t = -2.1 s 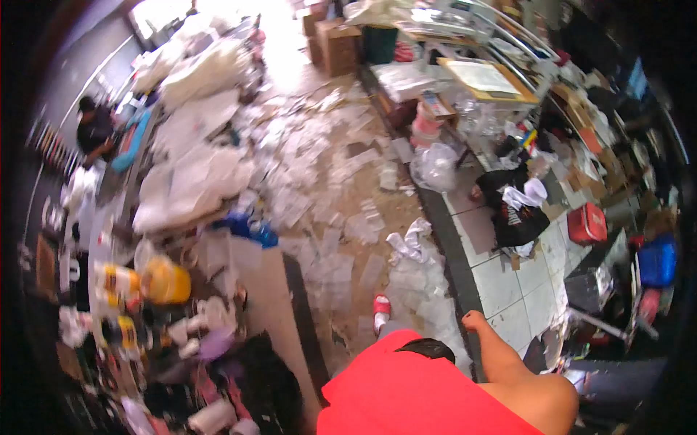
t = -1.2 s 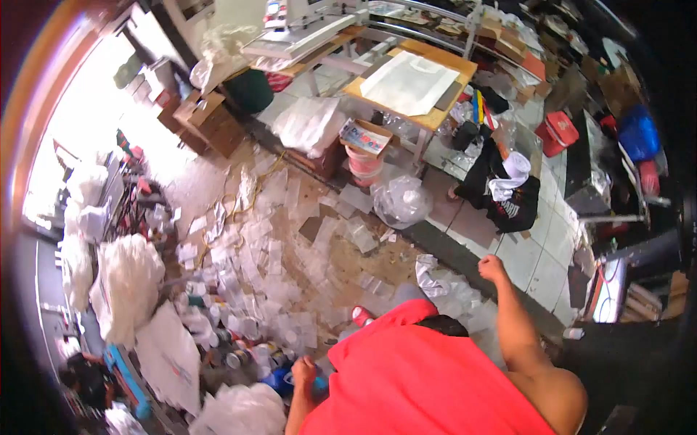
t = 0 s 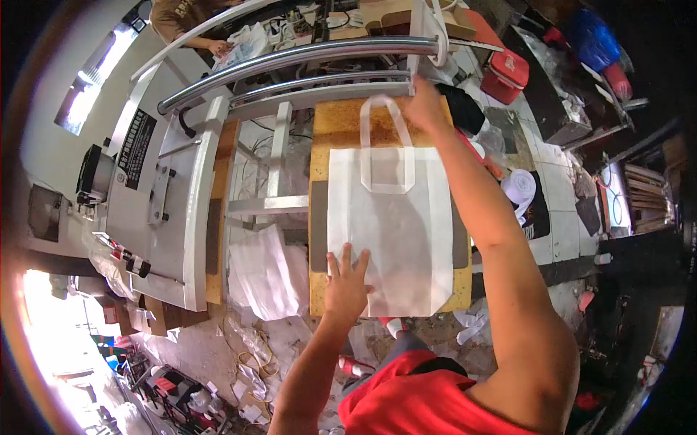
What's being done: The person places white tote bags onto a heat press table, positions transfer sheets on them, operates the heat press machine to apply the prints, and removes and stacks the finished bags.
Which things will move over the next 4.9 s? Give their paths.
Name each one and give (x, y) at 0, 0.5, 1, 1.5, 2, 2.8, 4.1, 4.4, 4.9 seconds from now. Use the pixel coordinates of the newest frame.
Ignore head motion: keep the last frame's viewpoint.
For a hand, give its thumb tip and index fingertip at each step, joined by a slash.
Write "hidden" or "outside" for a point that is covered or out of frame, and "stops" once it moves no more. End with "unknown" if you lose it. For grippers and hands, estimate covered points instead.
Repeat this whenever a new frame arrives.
DepEd logo transfer sheet: (345, 272) (345, 272) (345, 272) (345, 272) (345, 272) (345, 272) (344, 275) (338, 277) (343, 364)
left hand: (372, 286)/(364, 251) (374, 286)/(365, 251) (374, 286)/(364, 251) (334, 289)/(326, 287) (338, 292)/(326, 288) (306, 403)/(302, 404) (303, 397)/(301, 395) (306, 391)/(304, 388) (332, 353)/(329, 340)
right hand: (403, 99)/(407, 91) (393, 177)/(391, 168) (406, 152)/(405, 139) (452, 275)/(461, 268) (446, 280)/(454, 273) (358, 287)/(357, 272) (337, 270)/(335, 255) (338, 270)/(334, 262) (350, 352)/(348, 339)

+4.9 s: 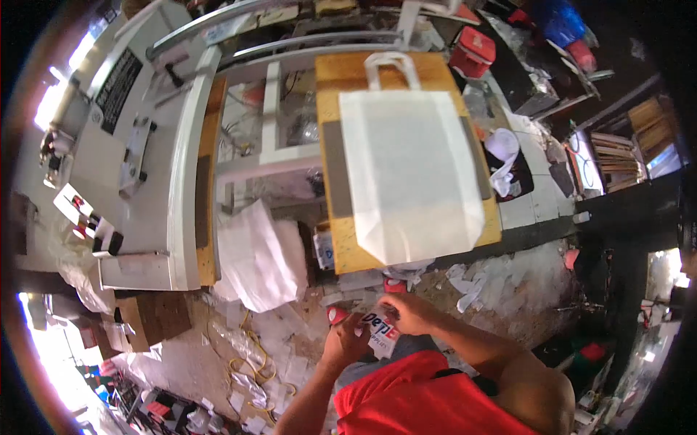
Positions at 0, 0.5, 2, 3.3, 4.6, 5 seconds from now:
DepEd logo transfer sheet: (380, 331) (423, 156) (415, 156) (413, 158) stops
left hand: (366, 320)/(358, 306) (377, 159)/(362, 157) (376, 193)/(371, 177) (375, 193)/(369, 179) (121, 250)/(114, 244) (140, 246)/(130, 237)
right hand: (387, 314)/(381, 299) (490, 180)/(500, 163) (462, 179)/(466, 165) (460, 179)/(465, 166) (456, 176)/(462, 162) (459, 179)/(469, 162)

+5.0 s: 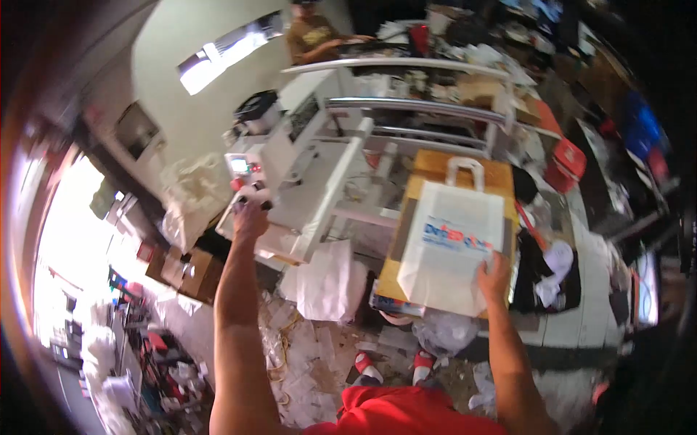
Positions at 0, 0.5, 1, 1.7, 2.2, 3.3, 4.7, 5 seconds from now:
sliding heat press head with control panel: (292, 169) (360, 187) (438, 215) (470, 208) stops
white tote bag: (321, 281) (321, 281) (321, 281) (321, 281) hidden (300, 360) (290, 213) (287, 214)
left hand: (265, 213)/(260, 205) (363, 233)/(356, 230) (458, 261)/(453, 255) (296, 300)/(297, 298) (302, 291)/(301, 291) (267, 345)/(263, 327) (250, 209)/(254, 198) (248, 211)/(251, 198)
right hand: (486, 261)/(495, 250) (487, 260)/(499, 248) (541, 289)/(541, 283) (391, 291)/(397, 288) (374, 365)/(379, 367) (324, 362)/(329, 358) (293, 210)/(297, 203) (292, 213)/(294, 205)

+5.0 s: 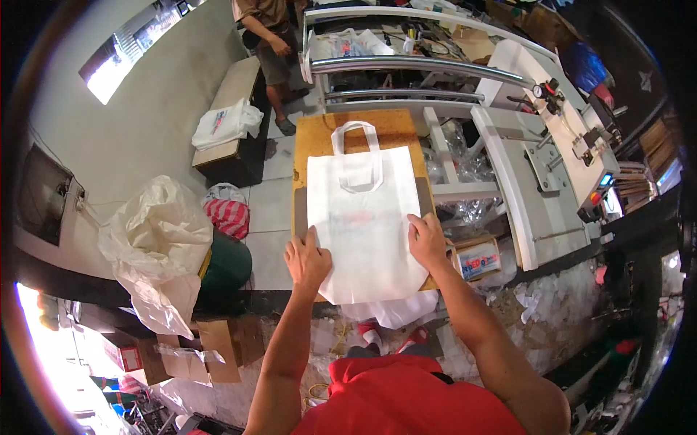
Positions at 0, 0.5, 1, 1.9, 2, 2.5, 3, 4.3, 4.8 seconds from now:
left hand: (320, 249)/(315, 226) (367, 247)/(360, 219) unknown
right hand: (412, 225)/(412, 214) (365, 192)/(359, 184) (363, 125)/(365, 121) (411, 243)/(414, 228) (410, 242)/(414, 228) (468, 266)/(470, 263) (472, 256)/(469, 249) (479, 250)/(479, 249) (490, 265)/(490, 261)

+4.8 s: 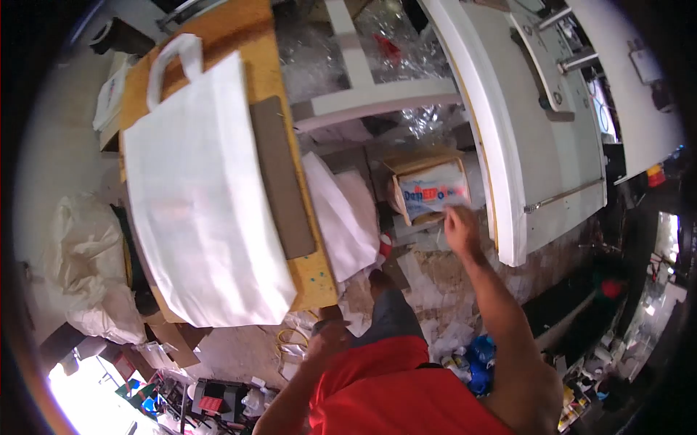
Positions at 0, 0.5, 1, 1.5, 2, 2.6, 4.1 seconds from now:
sliding heat press head with control panel: (544, 92) (544, 92) (544, 92) (544, 92) (544, 92) (563, 52) (139, 187)
DepEd logo transfer sheet: (436, 194) (258, 329) (171, 217) (170, 218) (170, 217) (167, 219) hidden
left hand: (348, 335)/(347, 322) (209, 304)/(198, 279) (144, 249)/(130, 235) (154, 266)/(143, 251) (152, 267)/(140, 252) (135, 269)/(131, 260) (209, 348)/(204, 342)
right hand: (447, 215)/(446, 209) (243, 311)/(218, 283) (225, 239)/(214, 221) (225, 241)/(214, 219) (224, 241)/(213, 216) (615, 191)/(634, 186) (174, 382)/(136, 372)

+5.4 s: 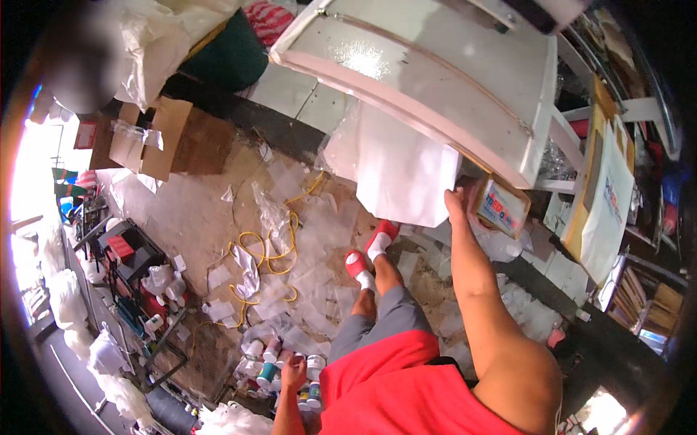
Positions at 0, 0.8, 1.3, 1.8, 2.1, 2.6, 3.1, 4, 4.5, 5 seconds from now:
white tote bag: (405, 169) (561, 353) hidden (607, 206) (607, 210) (604, 208) stops
DepEd logo transfer sheet: (501, 209) (501, 209) (501, 209) (501, 209) (501, 209) (501, 209) (501, 209) (504, 228) (604, 242) (614, 206)
left hand: (305, 358)/(301, 355) (577, 329)/(604, 294) unknown
right hand: (444, 188)/(450, 186) (598, 363)/(607, 344) unknown

